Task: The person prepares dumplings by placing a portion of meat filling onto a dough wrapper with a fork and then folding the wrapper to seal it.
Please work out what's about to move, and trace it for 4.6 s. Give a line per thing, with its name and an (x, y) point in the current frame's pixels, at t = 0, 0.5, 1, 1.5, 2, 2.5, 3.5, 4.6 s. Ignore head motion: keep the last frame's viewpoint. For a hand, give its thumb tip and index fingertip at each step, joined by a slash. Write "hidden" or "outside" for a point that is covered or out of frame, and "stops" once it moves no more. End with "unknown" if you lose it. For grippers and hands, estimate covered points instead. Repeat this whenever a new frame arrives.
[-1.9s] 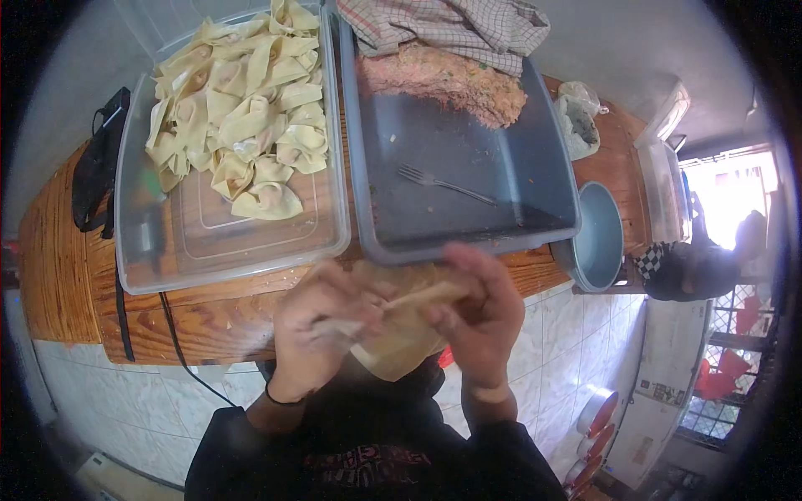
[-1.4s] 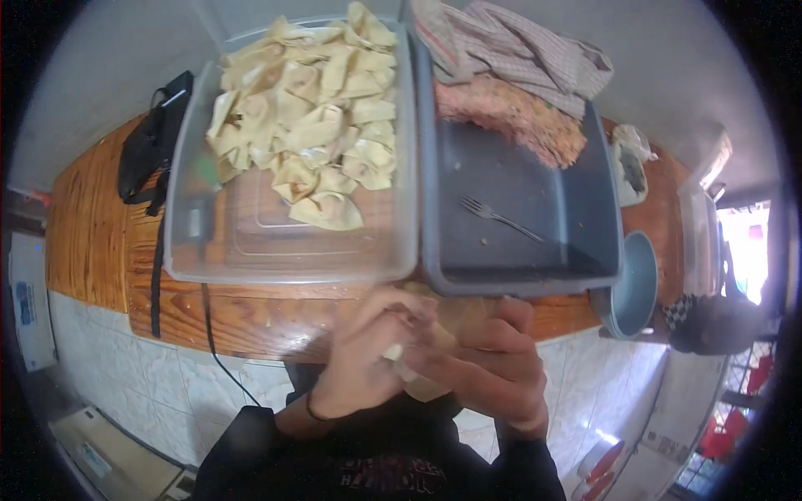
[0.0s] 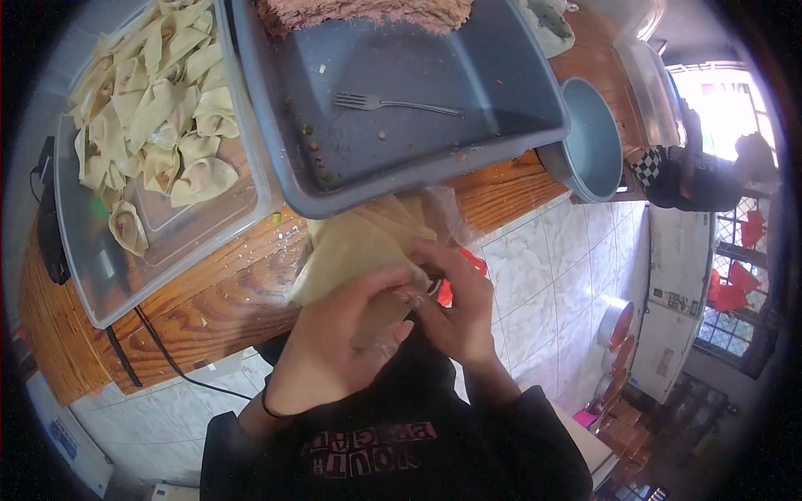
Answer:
square dough wrapper: (370, 282) (389, 288) (394, 284) (370, 289) (319, 336) (358, 317) (242, 321) (243, 310)
square dough wrapper: hidden hidden hidden hidden (396, 278) (563, 287) (370, 297) (370, 297)
left hand: (406, 320)/(400, 270) (402, 309)/(393, 257) (384, 299)/(372, 257) (378, 316)/(363, 262) (284, 398)/(269, 360) (316, 301)/(329, 251) (190, 314)/(232, 264) (198, 290)/(237, 251)
right hand: (405, 290)/(419, 241) (408, 314)/(418, 257) (419, 290)/(426, 241) (406, 301)/(407, 250) (449, 278)/(457, 237) (583, 306)/(605, 266) (414, 112)/(409, 101) (380, 29)/(384, 27)

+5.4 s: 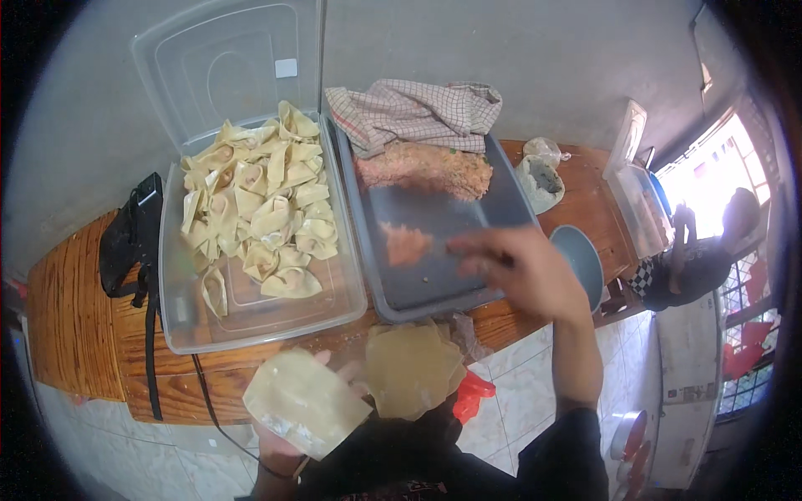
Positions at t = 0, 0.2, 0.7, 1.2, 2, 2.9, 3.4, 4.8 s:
metal fork: (441, 247) (417, 340) (486, 362) (422, 353) (416, 323) (462, 211) (397, 341) (428, 313)
square dough wrapper: (305, 401) (341, 338) (359, 346) (348, 345) (378, 331) (360, 338) (371, 319) (360, 322)
left hand: (269, 370)/(320, 355) (311, 295)/(378, 270) (328, 303)/(392, 279) (291, 325)/(375, 284) (387, 347)/(378, 322) (300, 343)/(336, 315) (316, 326)/(358, 298) (382, 368)/(361, 313)
right hand: (475, 267)/(458, 248) (449, 367)/(416, 340) (514, 376)/(492, 360) (474, 378)/(429, 349) (463, 366)/(432, 320) (490, 235)/(472, 216) (450, 346)/(435, 334) (468, 330)/(440, 307)

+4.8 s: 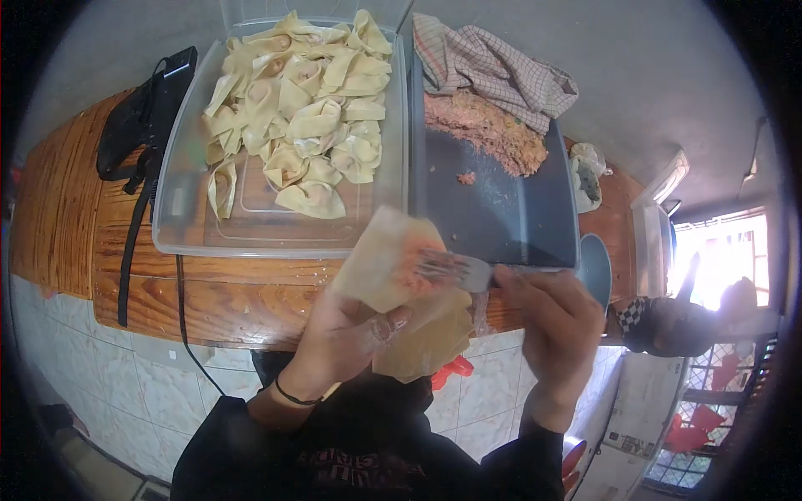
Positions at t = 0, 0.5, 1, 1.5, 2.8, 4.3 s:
metal fork: (479, 274) (466, 319) (434, 300) (458, 306) (519, 230) (484, 216)
square dough wrapper: (395, 263) (403, 266) (405, 257) (390, 273) (401, 300) (424, 338)
left hand: (407, 321)/(397, 253) (417, 331)/(396, 259) (317, 281)/(403, 242) (337, 252)/(395, 238) (412, 326)/(405, 272) (402, 286)/(455, 295)
right hand: (511, 304)/(500, 272) (492, 334)/(484, 317) (476, 330)/(459, 297) (491, 339)/(481, 306) (533, 288)/(528, 249) (566, 313)/(582, 271)

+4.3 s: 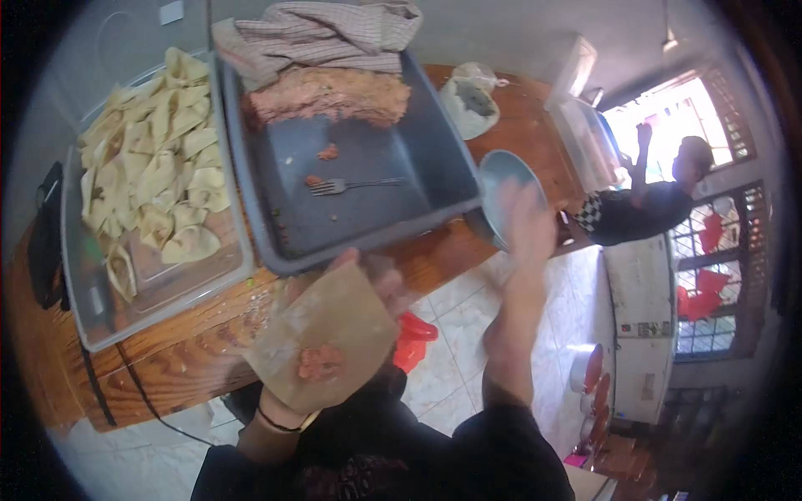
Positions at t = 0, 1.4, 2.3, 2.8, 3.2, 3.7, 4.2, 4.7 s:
square dough wrapper: (322, 341) (260, 325) (278, 319) (280, 315) (284, 325) (304, 308) (291, 328) (162, 137)
left hand: (276, 298)/(341, 283) (196, 285)/(278, 251) (273, 332)/(271, 317) (280, 312)/(282, 282) (287, 322)/(280, 286) (285, 323)/(270, 305) (297, 327)/(288, 298) (348, 359)/(334, 283)
right hand: (468, 260)/(475, 203) (291, 378)/(255, 360) (317, 323)/(297, 313) (314, 325)/(318, 237) (304, 333)/(308, 231) (318, 293)/(330, 217) (307, 344)/(277, 326) (375, 311)/(428, 217)

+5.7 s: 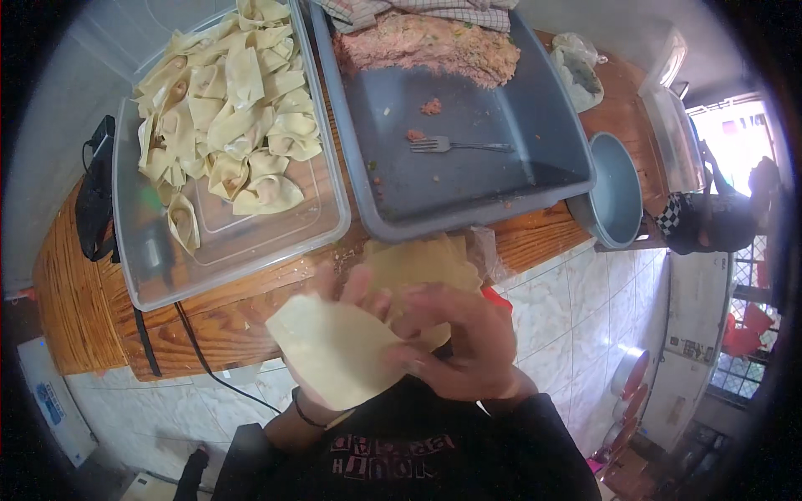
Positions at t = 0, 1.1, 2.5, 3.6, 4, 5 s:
metal fork: (457, 145) (471, 106) (593, 142) (502, 78) (489, 108) hidden
square dough wrapper: (338, 348) (276, 313) (261, 328) (278, 324) (265, 348) (374, 340)
left hand: (308, 307)/(356, 273) (312, 300)/(297, 273) (241, 303)/(286, 237) (240, 291)/(287, 268) (204, 293)/(285, 254) (363, 268)/(432, 235)
right hand: (390, 352)/(400, 290) (485, 108)/(482, 106) (628, 190)/(605, 158) (513, 87)/(513, 86) (540, 144)/(513, 133) (488, 207)/(468, 171)

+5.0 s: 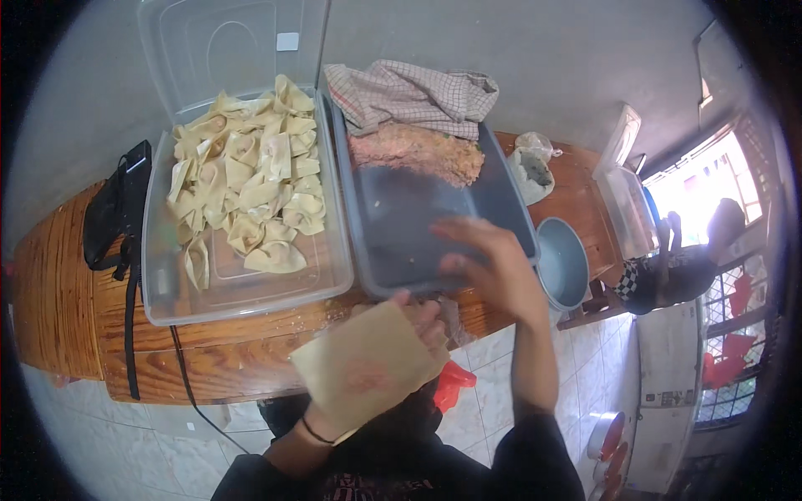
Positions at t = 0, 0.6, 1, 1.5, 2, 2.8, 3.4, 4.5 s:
square dough wrapper: (366, 364) (385, 352) (366, 357) (372, 356) (347, 354) (341, 336) (380, 328) hidden
left hand: (356, 317)/(407, 298) (350, 291)/(426, 286) (313, 307)/(392, 296) (306, 307)/(381, 286) (298, 295)/(383, 278) (328, 340)/(327, 312) (390, 327)/(385, 303) (392, 321)/(392, 294)
right hand: (448, 277)/(434, 252) (562, 264)/(563, 251) (417, 370)/(419, 296) (403, 306)/(398, 254) (385, 406)/(351, 392) (391, 352)/(392, 314) (544, 268)/(551, 253) (416, 236)/(409, 220)

